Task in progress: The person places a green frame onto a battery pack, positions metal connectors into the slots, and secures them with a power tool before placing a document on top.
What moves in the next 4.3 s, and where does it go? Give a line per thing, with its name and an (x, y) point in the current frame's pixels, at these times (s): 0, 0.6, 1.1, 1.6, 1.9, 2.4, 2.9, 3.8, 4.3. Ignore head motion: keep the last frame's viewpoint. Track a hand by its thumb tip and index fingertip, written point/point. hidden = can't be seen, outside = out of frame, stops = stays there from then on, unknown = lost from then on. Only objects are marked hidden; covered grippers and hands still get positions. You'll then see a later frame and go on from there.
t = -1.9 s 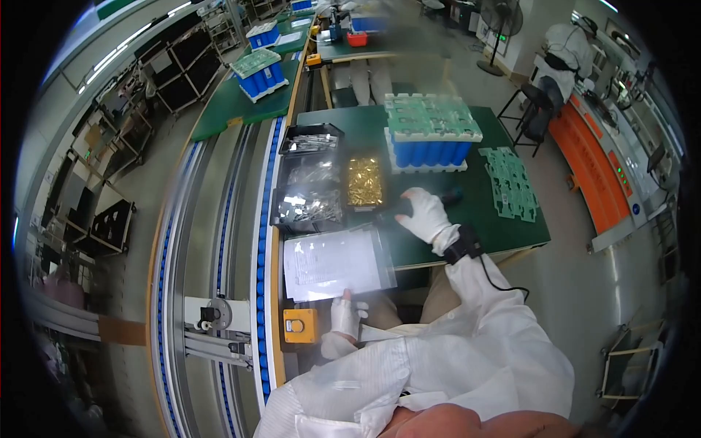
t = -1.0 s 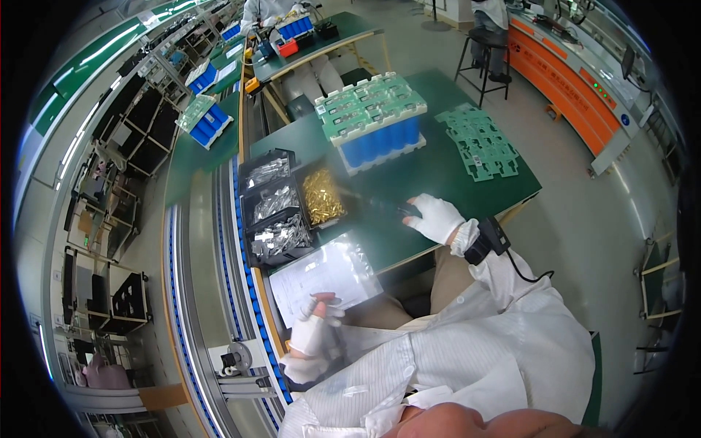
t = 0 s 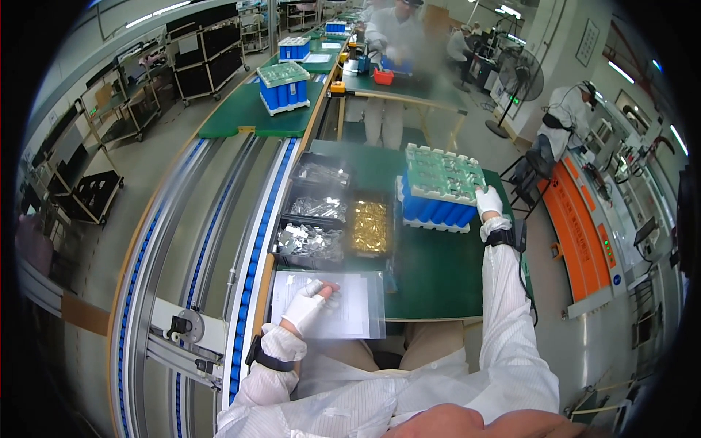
green slotted frame: (445, 173) (458, 147) (545, 293) (555, 337) (558, 361) (560, 394) (522, 434) (601, 408) outside
left hand: (329, 288)/(337, 289) (334, 285)/(340, 286) (335, 280)/(342, 281) (368, 302)/(372, 301) (364, 302)/(371, 303) (356, 296)/(364, 297) (357, 298)/(365, 300) (343, 292)/(347, 294) (340, 291)/(344, 292)
right hand: (476, 186)/(488, 186) (509, 153)/(504, 153) (584, 256)/(570, 252) (504, 420)/(501, 421) (521, 413)/(518, 413) (608, 384)/(606, 380) (531, 415)/(529, 415) unknown

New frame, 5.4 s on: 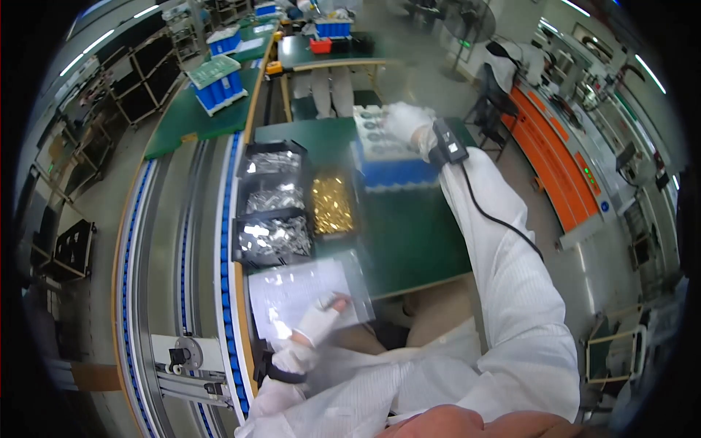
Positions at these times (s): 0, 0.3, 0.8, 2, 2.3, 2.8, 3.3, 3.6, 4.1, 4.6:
blue battery pack with white holders: (396, 153) (376, 156) (359, 159) (382, 161) (382, 161) (382, 161) (382, 161) (382, 161) (365, 165) (398, 195)
document in clear plastic sleeve: (309, 296) (309, 296) (309, 296) (294, 305) (293, 309) (293, 315) stops
left hand: (344, 303)/(349, 301) (330, 307)/(335, 305) (338, 318)/(344, 318) (298, 302)/(305, 287) (297, 302)/(305, 289) (323, 354)/(316, 348) (375, 317)/(375, 312) (411, 280)/(406, 274) (412, 280)/(407, 280) (414, 282)/(406, 284)
right hand: (379, 125)/(384, 116) (344, 118)/(352, 119) (368, 110)/(361, 110) (449, 247)/(437, 244) (446, 251)/(434, 249) (455, 301)/(447, 305) (381, 263)/(377, 256) (361, 142)/(363, 136) (360, 117)/(366, 127) (406, 178)/(410, 179)

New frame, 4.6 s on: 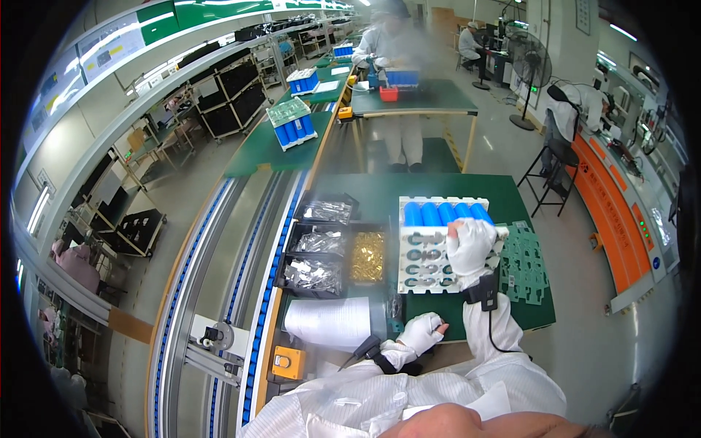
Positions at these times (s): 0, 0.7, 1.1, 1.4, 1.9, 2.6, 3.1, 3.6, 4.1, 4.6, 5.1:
green slotted frame: (522, 263) (522, 263) (522, 263) (522, 263) (522, 263) (520, 257) (520, 264) (542, 308) (480, 272) (465, 271) (469, 268)
blue battery pack with white holders: (444, 243) (441, 259) (439, 260) (450, 300) (452, 321) (456, 288) (453, 284) (459, 281) (464, 285) stops
left hand: (445, 328)/(439, 328) (434, 332)/(420, 334) (428, 327)/(414, 330) (403, 342)/(409, 352) (419, 369)/(395, 324) (414, 305)/(398, 272) (418, 303)/(402, 271) (425, 298)/(404, 268) (425, 297)/(409, 269) (420, 282)/(409, 256) (419, 290)/(414, 261)
right hand: (450, 228)/(455, 230) (453, 237)/(457, 230) (440, 216)/(449, 217) (448, 285)/(466, 268) (440, 357)/(453, 351) (535, 275)/(538, 275) (550, 295)/(550, 291) (550, 341)/(545, 337) (484, 307)/(485, 296) (473, 315)/(466, 315) (532, 284)/(529, 275)

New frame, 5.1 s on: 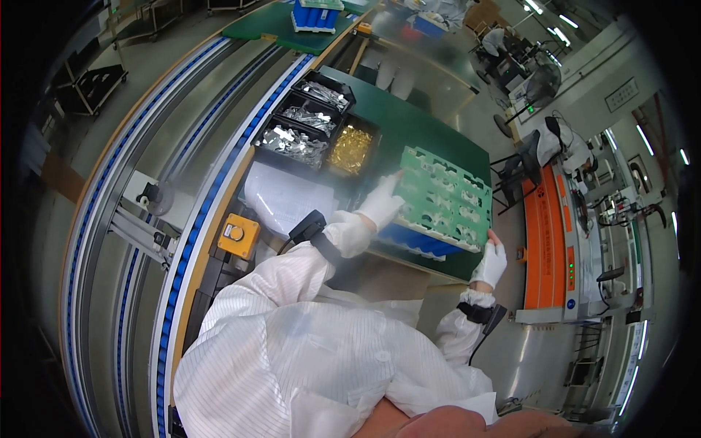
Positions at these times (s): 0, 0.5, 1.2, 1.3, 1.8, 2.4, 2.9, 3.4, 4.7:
green slotted frame: (444, 198) (443, 199) (420, 202) stops
blue battery pack with white holders: (437, 210) (438, 210) (416, 212) stops
left hand: (395, 199)/(397, 172) (398, 199)/(394, 178) (334, 129)/(334, 116) (321, 123)/(321, 115) (308, 119)/(307, 119) (302, 119)/(302, 116) (310, 119)/(302, 115) (303, 110)/(301, 109) (377, 147)/(373, 148)
right hand: (489, 239)/(488, 231) (486, 240)/(485, 233) (429, 137)/(429, 136) (410, 136)/(412, 139) (402, 137)/(402, 148) (400, 138)/(400, 149) (403, 140)/(402, 153) (400, 138)/(399, 151) (396, 148)/(391, 141)

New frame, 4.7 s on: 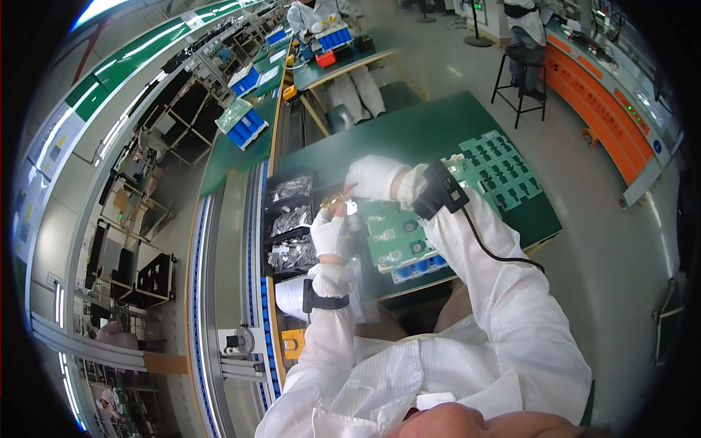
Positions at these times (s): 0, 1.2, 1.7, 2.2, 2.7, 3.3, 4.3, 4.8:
bunch of silver metal connectors: (346, 207) (344, 224) (340, 223) (337, 229) (346, 227) (341, 235) (308, 251) hidden
left hand: (343, 207)/(344, 207) (342, 220)/(345, 224) (331, 223)/(343, 225) (332, 231)/(334, 220) (345, 229)/(347, 229) (337, 235)/(338, 230) (313, 249)/(315, 248) (315, 240)/(314, 236)
right hand: (353, 196)/(348, 192) (370, 214)/(366, 207) (344, 217)/(337, 216) (373, 214)/(369, 210) (359, 218)/(358, 212) (382, 240)/(382, 235) (389, 256)/(391, 251) (380, 252)/(386, 243)

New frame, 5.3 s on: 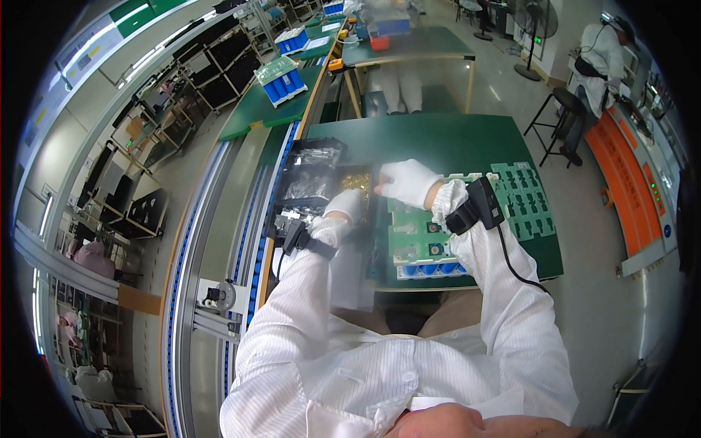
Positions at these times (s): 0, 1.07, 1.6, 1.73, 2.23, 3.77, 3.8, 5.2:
bunch of gold metal connectors: hidden (372, 176) (370, 197) (374, 198) (382, 196) (367, 214) (367, 215) (357, 199)
left hand: (356, 205)/(359, 199) (374, 175)/(378, 172) (370, 197)/(377, 196) (375, 199)/(381, 198) (388, 203)/(390, 207) (366, 212)/(366, 210) (366, 212)/(366, 210) (350, 201)/(362, 201)
right hand: (379, 189)/(387, 182) (383, 174)/(386, 170) (404, 184)/(404, 183) (401, 184)/(405, 184) (387, 196)/(386, 191) (395, 206)/(396, 203) (394, 206)/(396, 202) (372, 207)/(370, 202)

